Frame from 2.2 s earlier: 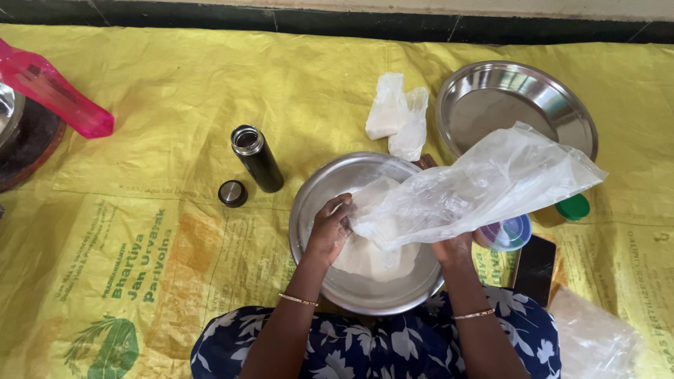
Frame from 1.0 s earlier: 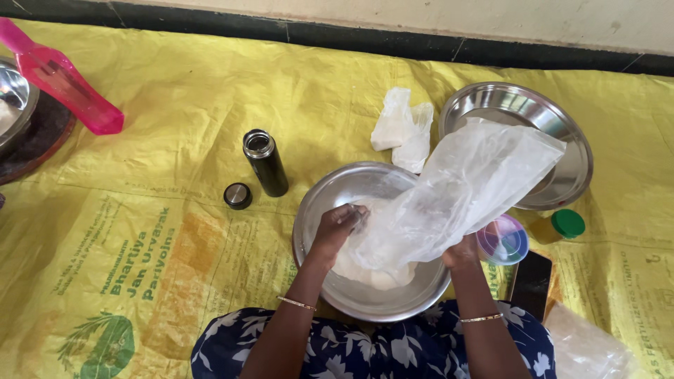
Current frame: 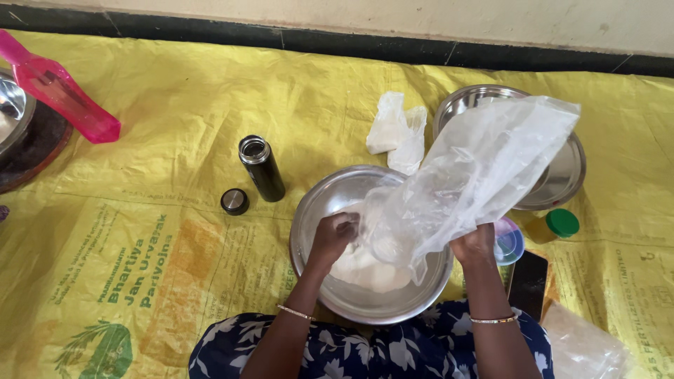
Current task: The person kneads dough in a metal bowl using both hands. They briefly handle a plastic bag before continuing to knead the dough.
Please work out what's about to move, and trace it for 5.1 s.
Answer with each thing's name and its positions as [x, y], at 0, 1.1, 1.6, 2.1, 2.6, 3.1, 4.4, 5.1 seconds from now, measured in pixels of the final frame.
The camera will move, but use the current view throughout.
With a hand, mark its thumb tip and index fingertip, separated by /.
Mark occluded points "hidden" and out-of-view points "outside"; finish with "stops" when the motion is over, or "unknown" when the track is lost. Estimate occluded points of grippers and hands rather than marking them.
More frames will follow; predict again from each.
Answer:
large clear plastic bag: [474, 179] [356, 179] [354, 180] [402, 145] [406, 147] [348, 198] [255, 238] [270, 229]
left hand: [355, 226]/[359, 219] [341, 197]/[326, 207] [328, 192]/[318, 190] [318, 196]/[330, 176] [366, 220]/[330, 179] [314, 206]/[313, 180] [257, 241]/[249, 231] [288, 232]/[283, 214]
right hand: [479, 199]/[468, 189] [412, 213]/[415, 199] [398, 225]/[403, 204] [413, 212]/[410, 193] [430, 212]/[418, 181] [349, 239]/[353, 205] [380, 274]/[372, 250] [377, 241]/[373, 224]

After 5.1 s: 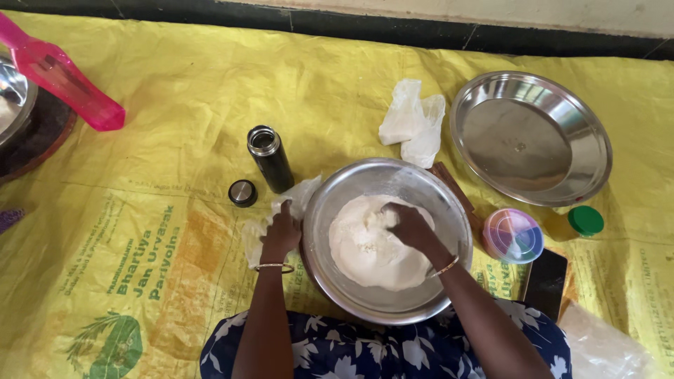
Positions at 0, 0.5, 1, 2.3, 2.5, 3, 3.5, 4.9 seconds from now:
large clear plastic bag: [279, 216] [294, 199] stops
left hand: [297, 220]/[291, 202] [319, 213]/[308, 190] [322, 210]/[311, 189] [324, 211]/[314, 189] [324, 210]/[313, 189] [325, 211]/[314, 190] [322, 236]/[297, 210] [322, 222]/[315, 198]
right hand: [387, 231]/[384, 214] [353, 274]/[340, 239] [395, 239]/[401, 202] [404, 280]/[406, 243] [398, 281]/[391, 249] [351, 275]/[350, 236] [399, 257]/[388, 238] [373, 283]/[358, 258]

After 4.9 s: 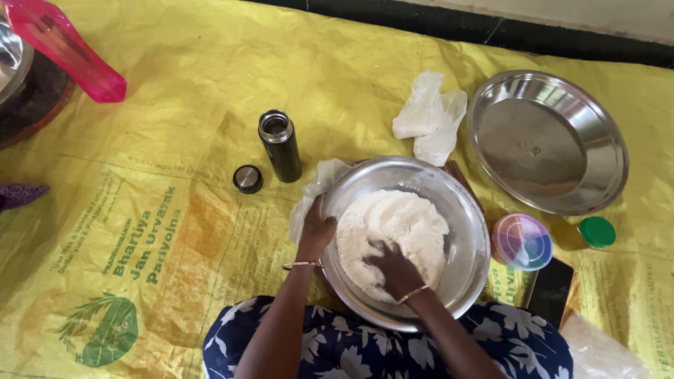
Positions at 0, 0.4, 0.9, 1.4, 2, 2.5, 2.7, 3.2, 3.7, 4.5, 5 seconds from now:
large clear plastic bag: [311, 195] [311, 195] [311, 195] [311, 195] [311, 195] [311, 195] [311, 195] [311, 195] [311, 195] [299, 206] [292, 206]
right hand: [380, 282]/[365, 256] [357, 264]/[351, 233] [376, 239]/[356, 219] [400, 276]/[399, 231] [399, 217]/[403, 196] [374, 276]/[359, 256] [409, 248]/[402, 226] [375, 277]/[361, 247] [395, 240]/[394, 216] [392, 236]/[409, 204] [414, 225]/[410, 209]

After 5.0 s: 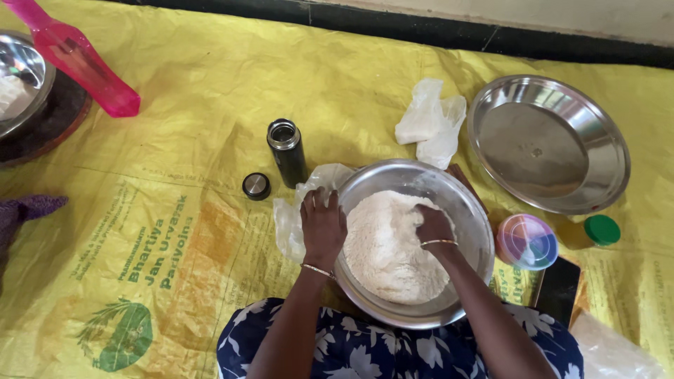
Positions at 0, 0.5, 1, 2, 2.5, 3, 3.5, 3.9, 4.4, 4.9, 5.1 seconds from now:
large clear plastic bag: [300, 205] [354, 152] [354, 152] [354, 152] [354, 152] [354, 152] [354, 152] [354, 152] [354, 152] [354, 152] [347, 145]
white flour mixture: [397, 246] [396, 244] [399, 246] [397, 245] [395, 249] [397, 249] [400, 249] [411, 250] stops
left hand: [341, 209]/[334, 192] [376, 214]/[367, 193] [420, 243]/[416, 231] [457, 297]/[450, 279] [326, 176]/[322, 175] [322, 181]/[329, 189] [317, 164]/[321, 162] [349, 157]/[346, 159] [356, 150]/[354, 150] [352, 139]/[338, 147] [335, 145]/[320, 148]
right hand: [418, 227]/[414, 211] [417, 212]/[416, 200] [399, 199]/[402, 187] [400, 207]/[393, 190] [405, 226]/[398, 212] [407, 227]/[402, 204] [378, 236]/[377, 216] [389, 243]/[365, 242] [392, 296]/[353, 278] [362, 304]/[346, 285] [392, 282]/[377, 266]

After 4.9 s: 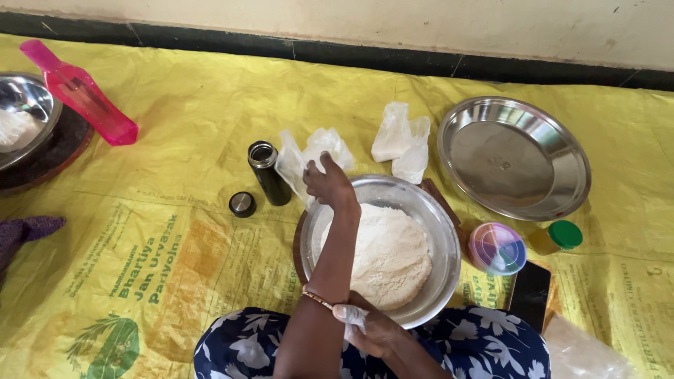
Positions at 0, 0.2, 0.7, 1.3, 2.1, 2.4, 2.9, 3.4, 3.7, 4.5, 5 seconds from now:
large clear plastic bag: [311, 160] [309, 156] [297, 185] [302, 172] [304, 167] [304, 164] [304, 165] [302, 166] [302, 165] [304, 168] [307, 168]
left hand: [326, 155]/[316, 163] [312, 161]/[300, 165] [279, 221]/[270, 219] [312, 230]/[312, 226] [313, 227]/[312, 223] [314, 223]/[310, 218] [313, 225]/[312, 222] [313, 225]/[308, 220] [313, 223]/[309, 217] [316, 226]/[311, 219] [318, 228]/[311, 221]
right hand: [336, 307]/[326, 292] [363, 283]/[354, 271] [376, 283]/[393, 243] [388, 239]/[396, 216] [390, 237]/[391, 217] [336, 238]/[351, 211] [384, 257]/[372, 233] [405, 308]/[389, 271] [381, 258]/[384, 226] [398, 246]/[387, 223] [377, 312]/[382, 269]

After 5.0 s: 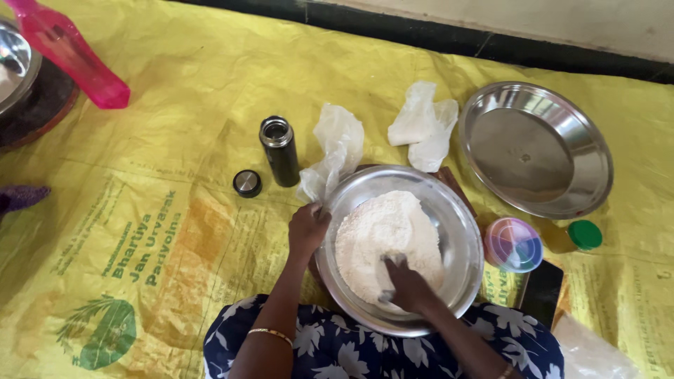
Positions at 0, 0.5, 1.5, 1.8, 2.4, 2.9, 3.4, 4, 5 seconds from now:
large clear plastic bag: [333, 153] [333, 153] [334, 150] [336, 154] [335, 153] [331, 152] [333, 151] [333, 150] [303, 176]
left hand: [330, 213]/[321, 205] [328, 213]/[321, 205] [329, 215]/[321, 203] [331, 215]/[323, 205] [330, 214]/[322, 204] [328, 212]/[321, 208] [329, 213]/[321, 205] [329, 211]/[322, 204] [261, 225]/[261, 209]
right hand: [384, 300]/[389, 257] [356, 271]/[362, 230] [341, 279]/[334, 244] [397, 258]/[382, 242] [403, 243]/[420, 227] [387, 263]/[401, 234] [361, 292]/[348, 261] [347, 281]/[345, 246] [394, 279]/[385, 247]

